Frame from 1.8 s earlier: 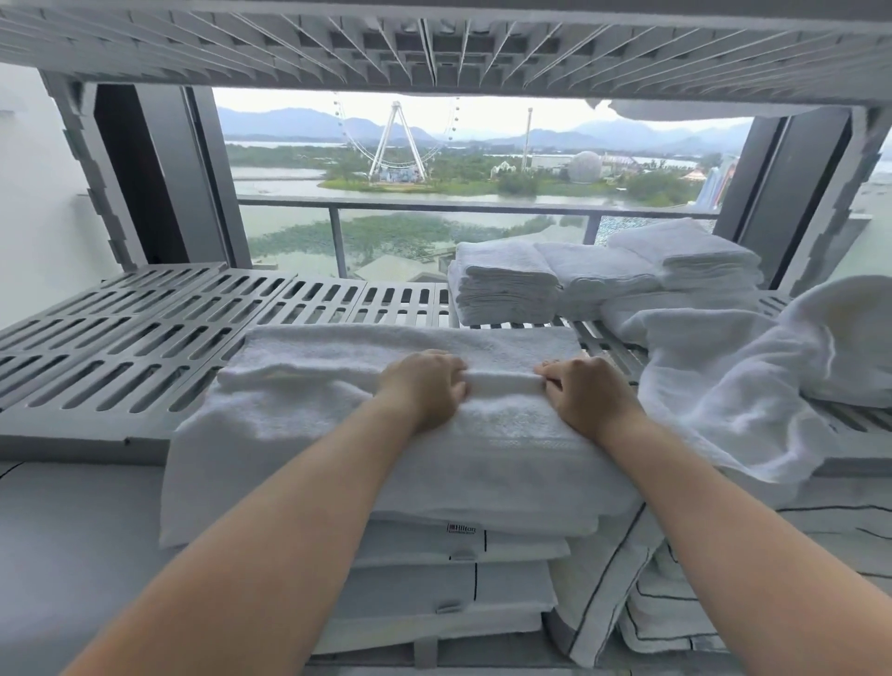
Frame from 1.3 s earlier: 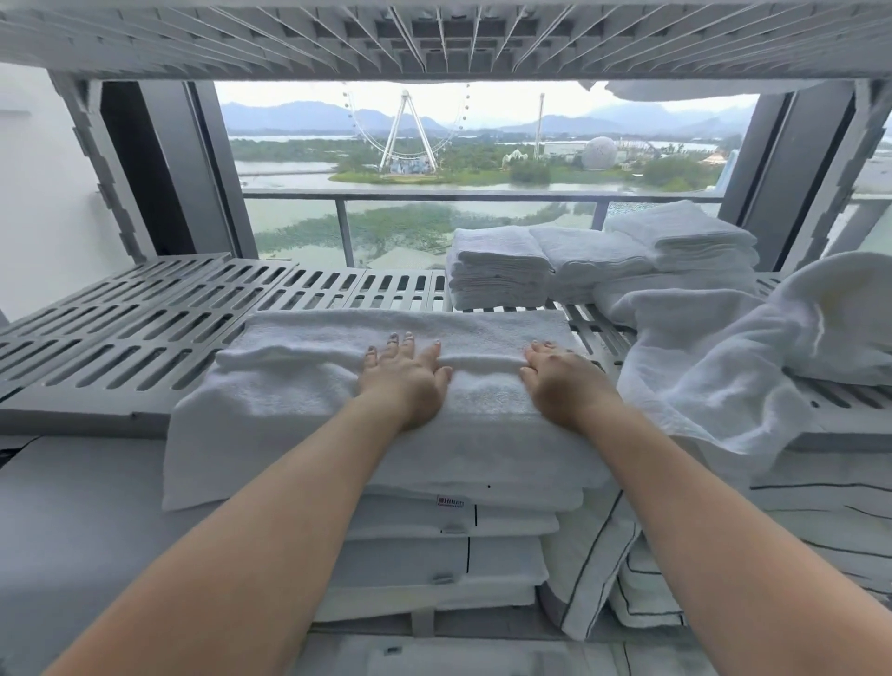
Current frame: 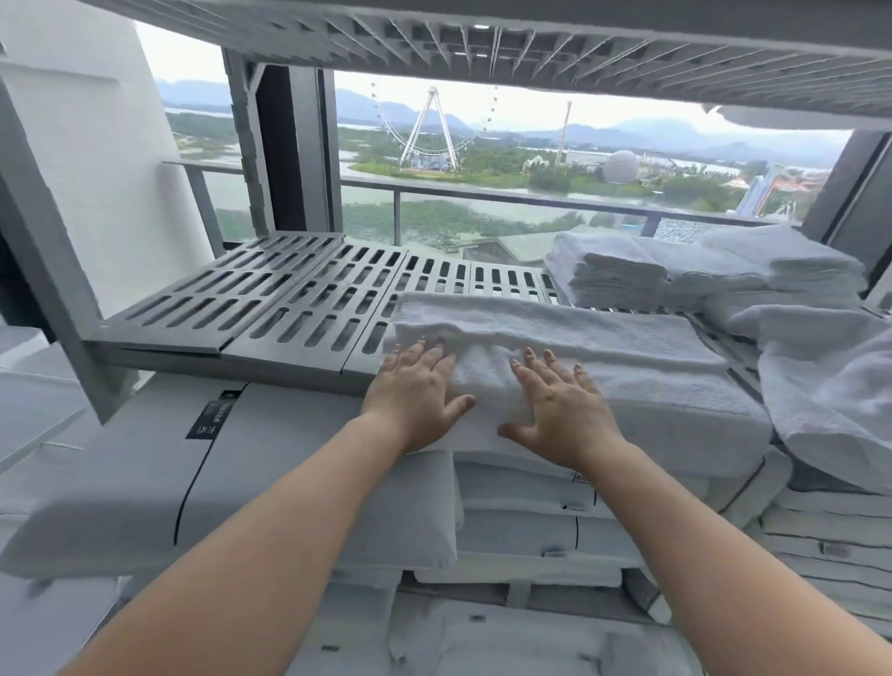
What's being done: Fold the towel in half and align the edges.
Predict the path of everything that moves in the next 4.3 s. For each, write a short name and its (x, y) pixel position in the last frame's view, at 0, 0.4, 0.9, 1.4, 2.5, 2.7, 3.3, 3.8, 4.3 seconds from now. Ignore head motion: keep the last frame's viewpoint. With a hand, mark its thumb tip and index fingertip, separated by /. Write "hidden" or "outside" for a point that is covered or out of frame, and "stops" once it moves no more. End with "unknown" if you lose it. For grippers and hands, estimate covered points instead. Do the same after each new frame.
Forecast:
white towel: (564, 383) (565, 379) (558, 378) (564, 376) (625, 368) (626, 372) (614, 372) (575, 370) (560, 378)
left hand: (470, 392)/(450, 349) (427, 410)/(435, 350) (335, 357)/(367, 343) (351, 348)/(375, 331) (430, 305)/(423, 329) (440, 298)/(420, 324) (426, 286)/(430, 297) (408, 284)/(420, 285) (397, 260)/(404, 276)
right hand: (498, 422)/(516, 352) (474, 410)/(478, 362) (371, 366)/(412, 350) (418, 359)/(421, 361) (484, 325)/(478, 330) (473, 324)/(472, 333) (494, 327)/(491, 319) (451, 281)/(448, 306) (447, 320)/(456, 297)

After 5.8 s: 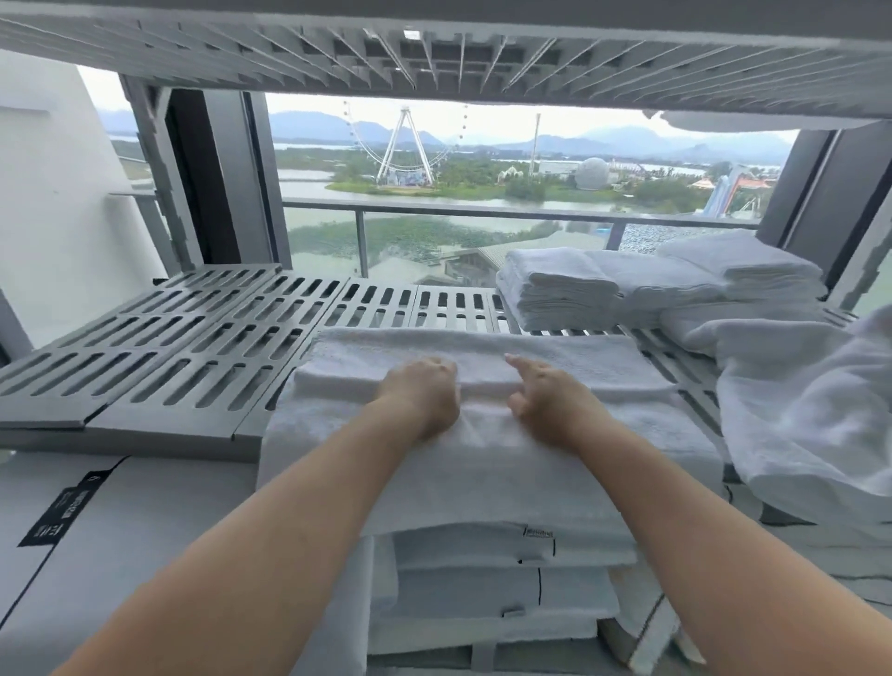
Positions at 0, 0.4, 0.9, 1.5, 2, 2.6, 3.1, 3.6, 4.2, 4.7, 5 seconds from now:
white towel: (488, 425) (495, 431) (509, 438) (496, 442) (503, 440) (507, 438) (514, 411) (513, 371) (504, 374) (497, 368) (487, 372)
left hand: (452, 383)/(446, 380) (495, 403)/(472, 372) (503, 526)/(505, 417) (479, 498)/(506, 433) (488, 497)/(500, 436) (465, 492)/(473, 477) (465, 416)/(455, 432) (411, 336)/(414, 341) (421, 327)/(425, 332) (446, 312)/(414, 310) (477, 328)/(471, 327)
right hand: (520, 396)/(512, 357) (530, 405)/(526, 383) (567, 472)/(563, 416) (597, 515)/(587, 440) (584, 538)/(591, 442) (628, 497)/(598, 440) (651, 405)/(639, 402) (635, 337)/(617, 334) (607, 339)/(600, 334) (607, 330)/(604, 329) (598, 330)/(594, 330)

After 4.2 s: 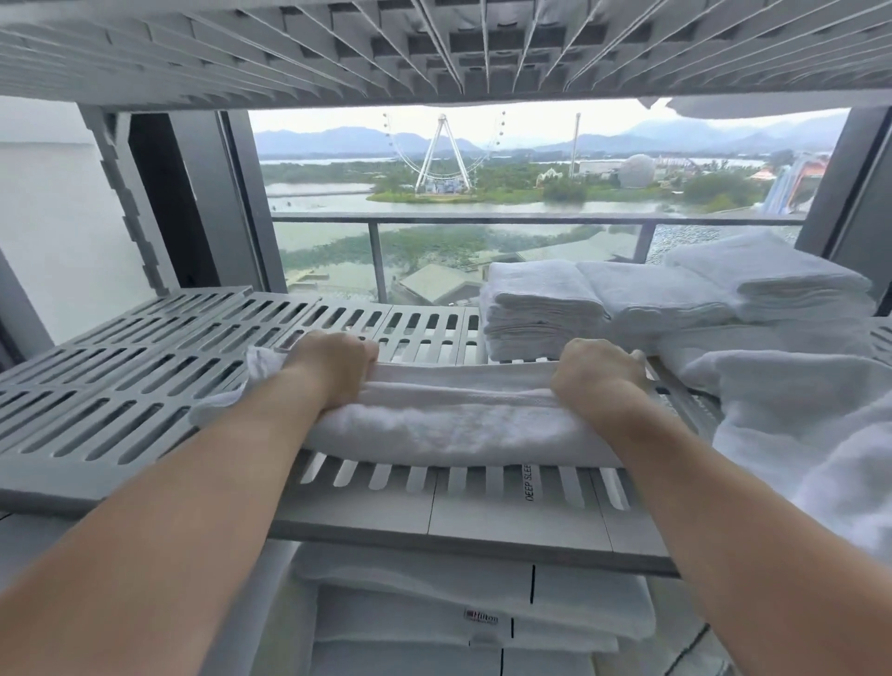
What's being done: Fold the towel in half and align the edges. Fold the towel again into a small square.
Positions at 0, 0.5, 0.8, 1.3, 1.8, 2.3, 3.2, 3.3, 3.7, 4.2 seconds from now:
white towel: (453, 415) (446, 408) (436, 413) (435, 416) (439, 417) (428, 414) (410, 410) (409, 409) (413, 406) (415, 398)
left hand: (357, 361)/(364, 367) (383, 345)/(352, 342) (424, 362)/(420, 359) (459, 356)/(464, 360) (468, 355)/(464, 358) (397, 351)/(400, 353) (222, 375)/(221, 386) (228, 373)/(228, 388) (221, 406)/(218, 411) (235, 374)/(223, 394)
right hand: (577, 375)/(574, 366) (579, 363)/(580, 361) (568, 364)/(566, 362) (552, 368)/(545, 366) (566, 365)/(553, 360) (461, 375)/(463, 366) (275, 363)/(272, 358) (270, 380)/(274, 357) (299, 359)/(307, 351) (284, 340)/(281, 338)

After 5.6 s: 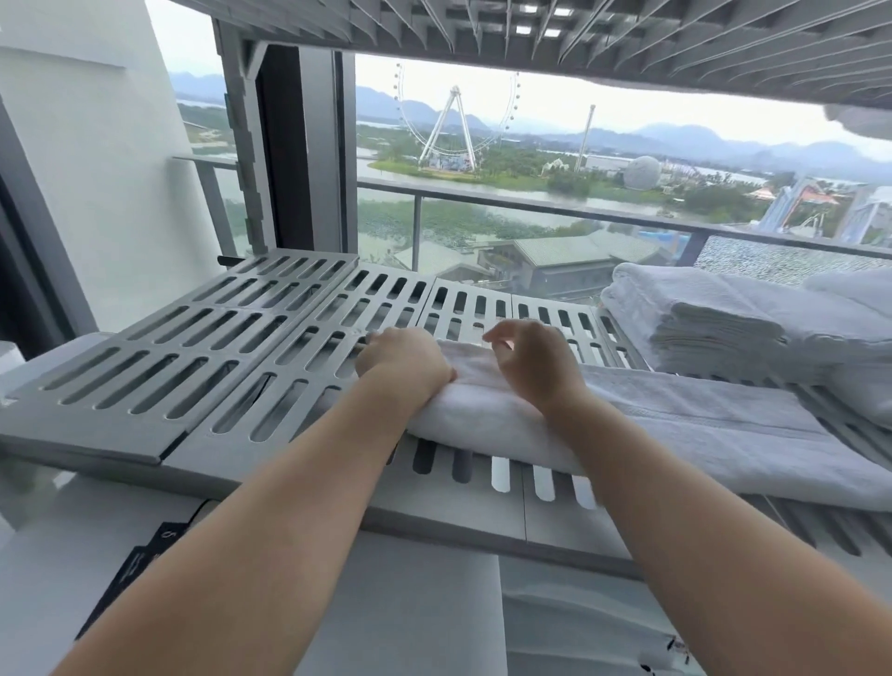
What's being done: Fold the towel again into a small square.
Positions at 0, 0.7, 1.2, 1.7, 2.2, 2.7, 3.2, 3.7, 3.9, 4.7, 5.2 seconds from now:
white towel: (634, 422) (636, 426) (647, 425) (682, 427) (768, 422) (766, 425) (763, 437) (745, 435) (738, 431) (740, 441) (721, 447)
left hand: (447, 370)/(416, 362) (424, 355)/(415, 357) (480, 286)/(455, 305) (687, 263)/(654, 277) (784, 358)/(790, 337) (761, 360)/(751, 354) (765, 390)/(742, 370) (775, 398)/(763, 378) (750, 390)/(736, 380) (751, 424)/(770, 424) (790, 548)/(749, 453)
right hand: (503, 341)/(487, 339) (519, 373)/(517, 362) (566, 395)/(579, 363) (753, 305)/(712, 308) (784, 355)/(767, 370) (841, 401)/(866, 407) (827, 387)/(840, 391) (810, 404)/(810, 401) (810, 408)/(809, 417) (829, 457)/(833, 473) (827, 491)/(819, 517)

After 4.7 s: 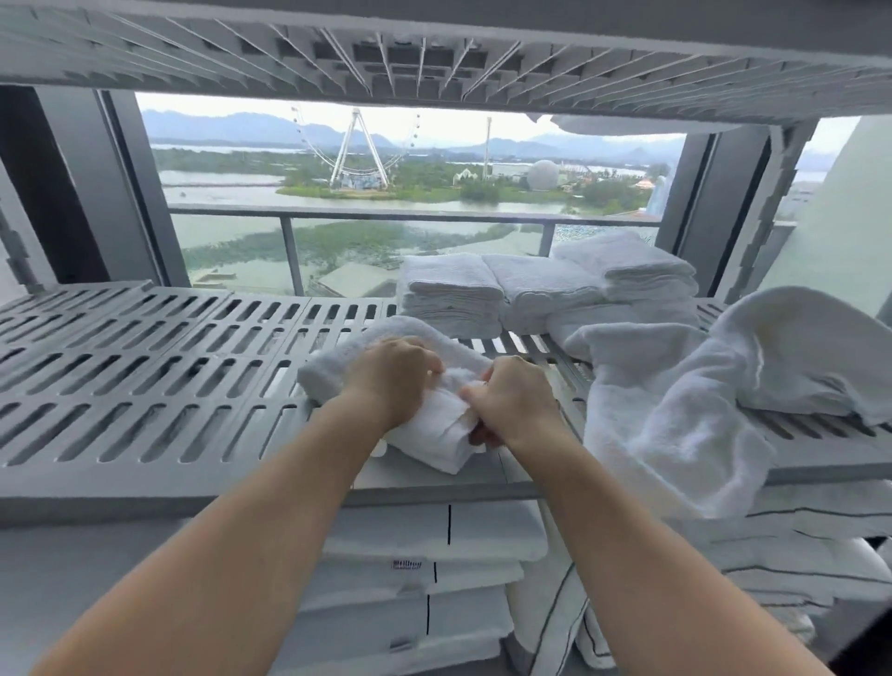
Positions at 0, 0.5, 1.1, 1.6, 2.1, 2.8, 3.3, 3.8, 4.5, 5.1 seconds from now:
white towel: (411, 383) (351, 396) (366, 390) (379, 390) (359, 389) (434, 259) (477, 218) (461, 223) (455, 239) (455, 239)
left hand: (419, 368)/(443, 367) (414, 455)/(410, 391) (368, 395)/(374, 412) (355, 403)/(339, 380) (324, 417)/(346, 369) (393, 298)/(414, 258) (436, 238)/(450, 212) (418, 239)/(434, 220) (419, 263)/(428, 254) (425, 226)/(420, 239)
right hand: (463, 382)/(478, 395) (436, 406)/(430, 427) (429, 385)/(465, 403) (426, 398)/(464, 360) (421, 397)/(435, 337) (485, 271)/(496, 228) (506, 223)/(513, 198) (491, 237)/(490, 210) (491, 263)/(486, 243) (495, 248)/(488, 251)

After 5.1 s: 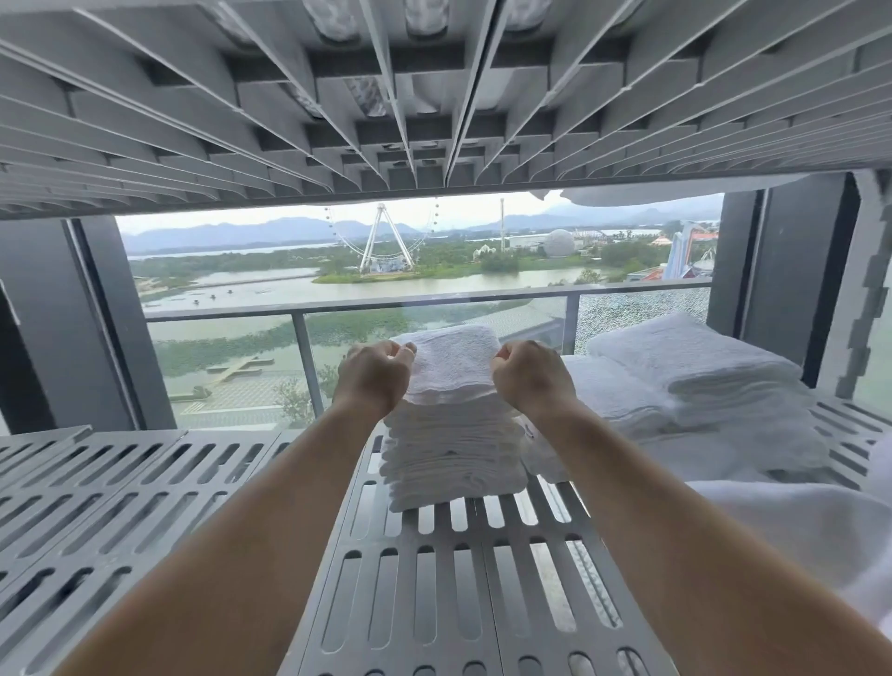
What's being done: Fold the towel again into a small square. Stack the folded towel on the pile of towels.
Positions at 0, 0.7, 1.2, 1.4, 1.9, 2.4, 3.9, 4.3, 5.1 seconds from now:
white towel: (815, 537) (815, 537) (815, 537) (815, 537) (815, 537) (815, 537) (693, 627) (640, 621) (611, 595)
left hand: (407, 343)/(405, 357) (417, 358)/(432, 342) (430, 364)/(433, 352) (425, 367)/(433, 354) (395, 385)/(394, 369) (380, 397)/(380, 415) (562, 558)/(512, 517) (644, 631)/(587, 590) (523, 536)/(542, 534)
right hand: (505, 363)/(497, 365) (475, 335)/(475, 317) (460, 363)/(475, 346) (461, 365)/(477, 346) (482, 362)/(475, 360) (486, 379)/(485, 367) (706, 514)/(686, 480) (770, 581)/(750, 532) (650, 514)/(670, 546)

